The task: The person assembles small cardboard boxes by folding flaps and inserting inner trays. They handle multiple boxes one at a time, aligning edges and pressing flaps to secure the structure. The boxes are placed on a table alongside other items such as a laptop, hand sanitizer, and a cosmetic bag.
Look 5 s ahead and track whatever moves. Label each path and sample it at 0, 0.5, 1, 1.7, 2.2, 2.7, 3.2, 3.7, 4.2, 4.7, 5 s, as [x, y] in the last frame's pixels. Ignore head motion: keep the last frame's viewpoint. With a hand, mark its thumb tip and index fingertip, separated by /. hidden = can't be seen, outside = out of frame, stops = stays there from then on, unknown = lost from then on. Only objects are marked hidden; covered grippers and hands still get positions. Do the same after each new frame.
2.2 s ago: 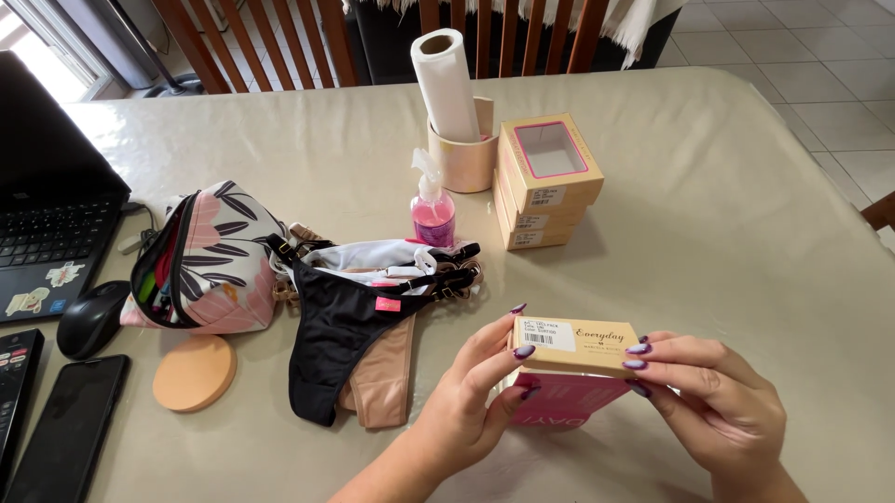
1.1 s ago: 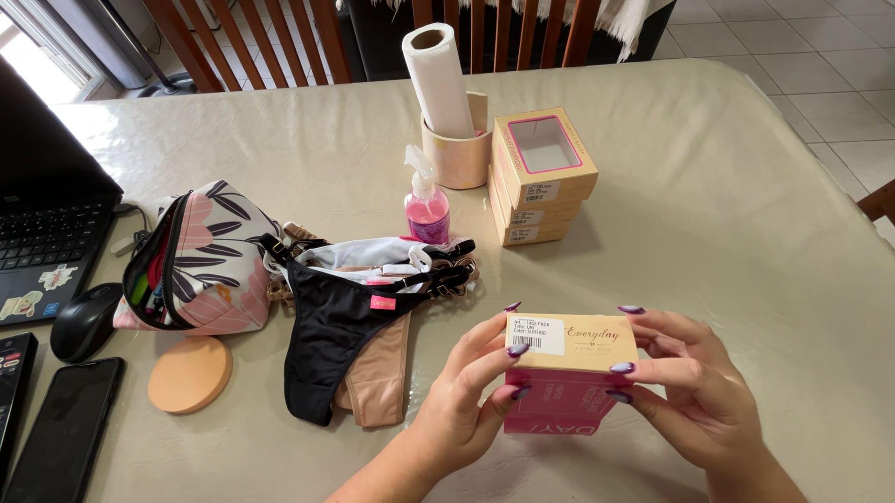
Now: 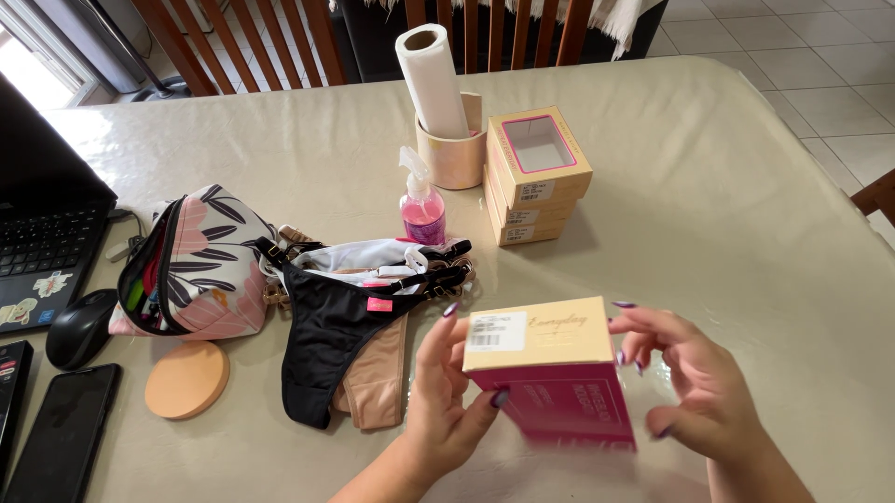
tan and pink cardboard window box: [548, 369] [561, 357] [569, 354] [570, 372] [572, 383] [571, 380] [563, 383] stops
left hand: [495, 393]/[448, 320] [443, 439]/[471, 307] [510, 376]/[496, 303] [523, 414]/[532, 357] [532, 410]/[550, 373] [533, 408]/[547, 375] [529, 404]/[518, 357] [521, 400]/[538, 375] [519, 391]/[546, 375] stops
right hand: [653, 424]/[629, 318] [613, 381]/[631, 349] [628, 351]/[616, 359] [613, 401]/[612, 335] [597, 401]/[566, 354] [602, 400]/[578, 372] [635, 363]/[611, 352] [623, 375]/[608, 372] [620, 381]/[605, 384] [617, 386]/[604, 385] [616, 382]/[599, 380]

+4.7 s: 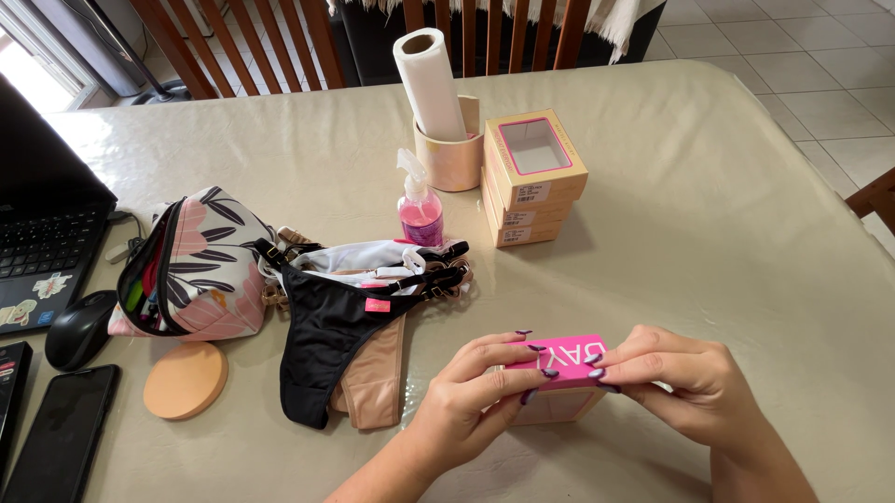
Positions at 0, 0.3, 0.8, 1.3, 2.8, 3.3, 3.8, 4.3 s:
tan and pink cardboard window box: [561, 376] [562, 376] [560, 374] [561, 370] [556, 364] [532, 349] [605, 267] [693, 220]
left hand: [519, 386]/[544, 373] [517, 385]/[541, 372] [514, 377]/[538, 369] [518, 380]/[538, 367] [516, 380]/[537, 370] [486, 354]/[500, 340] [502, 361]/[500, 316] [539, 391]/[546, 387]
right hand: [615, 382]/[602, 382] [614, 379]/[597, 376] [611, 383]/[604, 370] [615, 374]/[615, 374] [603, 388]/[592, 329] [576, 393]/[556, 338] [673, 299]/[655, 265] [766, 233]/[744, 247]

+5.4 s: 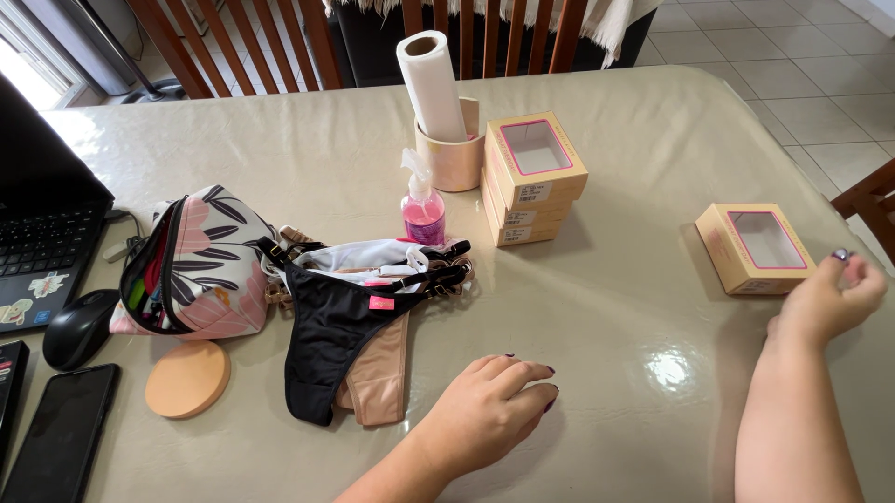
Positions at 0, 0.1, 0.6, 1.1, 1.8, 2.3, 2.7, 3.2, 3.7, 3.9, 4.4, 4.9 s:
tan and pink cardboard window box: [536, 158] [536, 158] [536, 158] [539, 160] [507, 334] [549, 317] [585, 317] [590, 324] [592, 324] [597, 326] [586, 334] [578, 357]
left hand: [540, 396]/[548, 394] [543, 397]/[550, 395] [553, 406]/[557, 404] [543, 393]/[549, 385] [454, 315]/[449, 285] [499, 366]/[470, 312] [519, 373]/[501, 318] [521, 382]/[504, 326] [519, 381]/[507, 330] [514, 384]/[512, 330] [465, 353]/[477, 365] [461, 356]/[457, 382]
right hand: [839, 260]/[840, 262] [813, 253]/[827, 236] [544, 221]/[574, 153] [555, 208]/[556, 183] [559, 376]/[556, 364] [611, 344]/[596, 270] [649, 314]/[640, 256] [663, 327]/[653, 265] [663, 323]/[651, 265] [666, 307]/[644, 258] [663, 310]/[633, 264] [649, 325]/[607, 282]

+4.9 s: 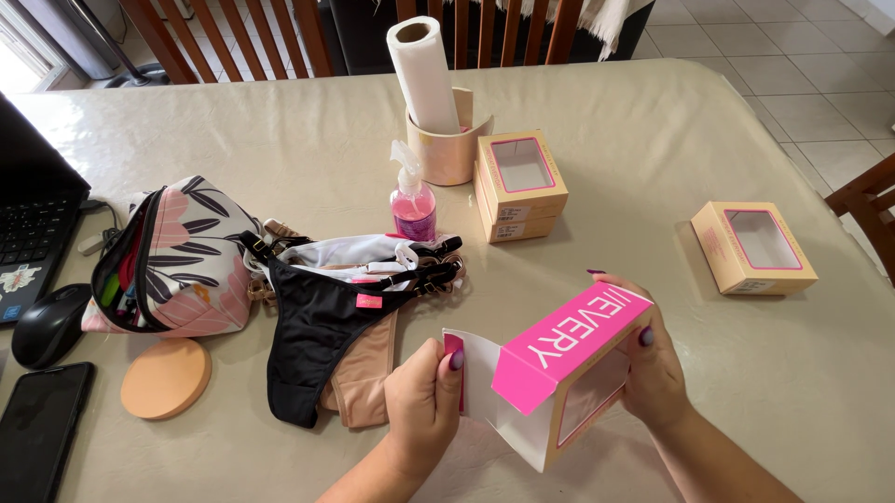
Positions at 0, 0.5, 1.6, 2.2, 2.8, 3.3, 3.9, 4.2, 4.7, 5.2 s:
tan and pink cardboard window box: [571, 363] [573, 357] [570, 365] [573, 334] [565, 361] [581, 331] [610, 314] stops
left hand: [449, 358]/[446, 385] [460, 346]/[449, 334] [508, 391]/[492, 397] [478, 357]/[478, 332] [487, 355]/[495, 347] [502, 365]/[495, 351] [520, 372]/[532, 365] [528, 380]/[548, 367] [517, 374]/[539, 369] [517, 373]/[536, 370]
right hand: [643, 328]/[601, 282] [646, 317]/[605, 276] [633, 332]/[597, 282] [632, 301]/[613, 259] [608, 319]/[586, 276] [645, 298]/[625, 254] [678, 282]/[651, 244] [683, 286]/[658, 243] [672, 289]/[649, 246] [682, 293]/[663, 245]

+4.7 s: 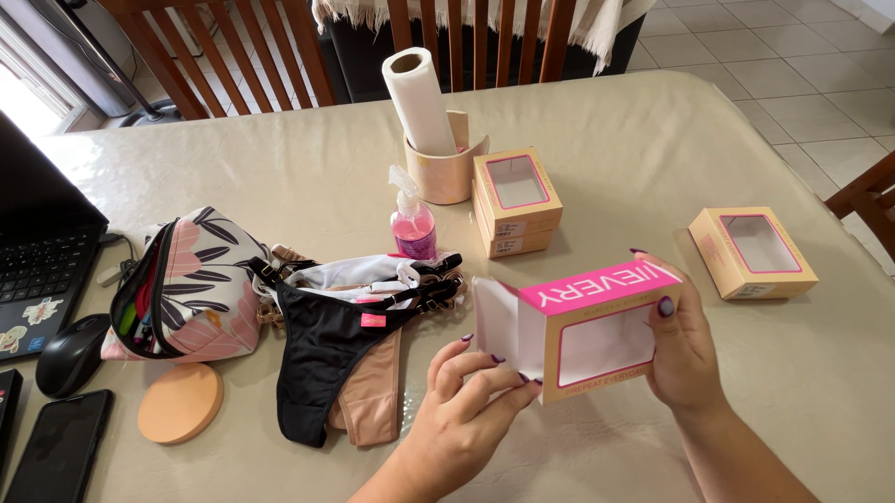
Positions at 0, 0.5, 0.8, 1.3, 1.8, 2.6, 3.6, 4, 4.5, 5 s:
tan and pink cardboard window box: [596, 328] [601, 327] [580, 317] [545, 377] [529, 356] [529, 357] [533, 360] stops
left hand: [514, 389]/[535, 384] [514, 388]/[532, 384] [535, 408]/[518, 386] [540, 418]/[519, 359] [514, 398]/[502, 349] [513, 392]/[505, 350] [517, 395]/[509, 352] [515, 401]/[506, 350] [515, 404]/[507, 353] [511, 404]/[495, 348]
right hand: [664, 299]/[642, 258] [674, 303]/[655, 256] [633, 357]/[656, 288] [579, 427]/[594, 375] [587, 389]/[604, 340] [587, 384]/[598, 343] [593, 399]/[599, 347] [590, 397]/[610, 349] [596, 397]/[619, 358] [605, 389]/[614, 322]

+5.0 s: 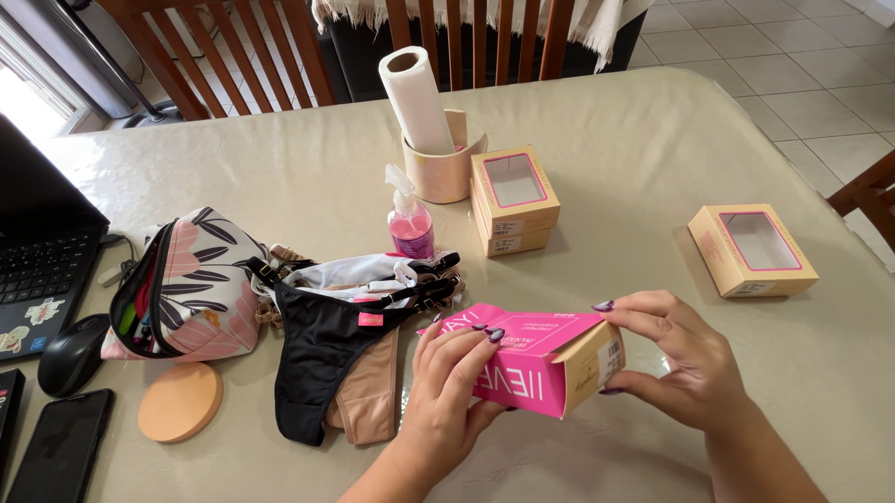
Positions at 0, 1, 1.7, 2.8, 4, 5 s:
tan and pink cardboard window box: [536, 358] [542, 359] [543, 359] [527, 347] [529, 352] [520, 343]
left hand: [508, 399]/[492, 344] [508, 399]/[497, 348] [509, 399]/[499, 348] [496, 380]/[481, 332] [500, 394]/[493, 348] [496, 369]/[504, 349]
right hand: [602, 384]/[611, 317] [605, 396]/[620, 334] [605, 393]/[621, 330] [624, 378]/[627, 363] [596, 400]/[583, 370] [596, 366]/[563, 359]

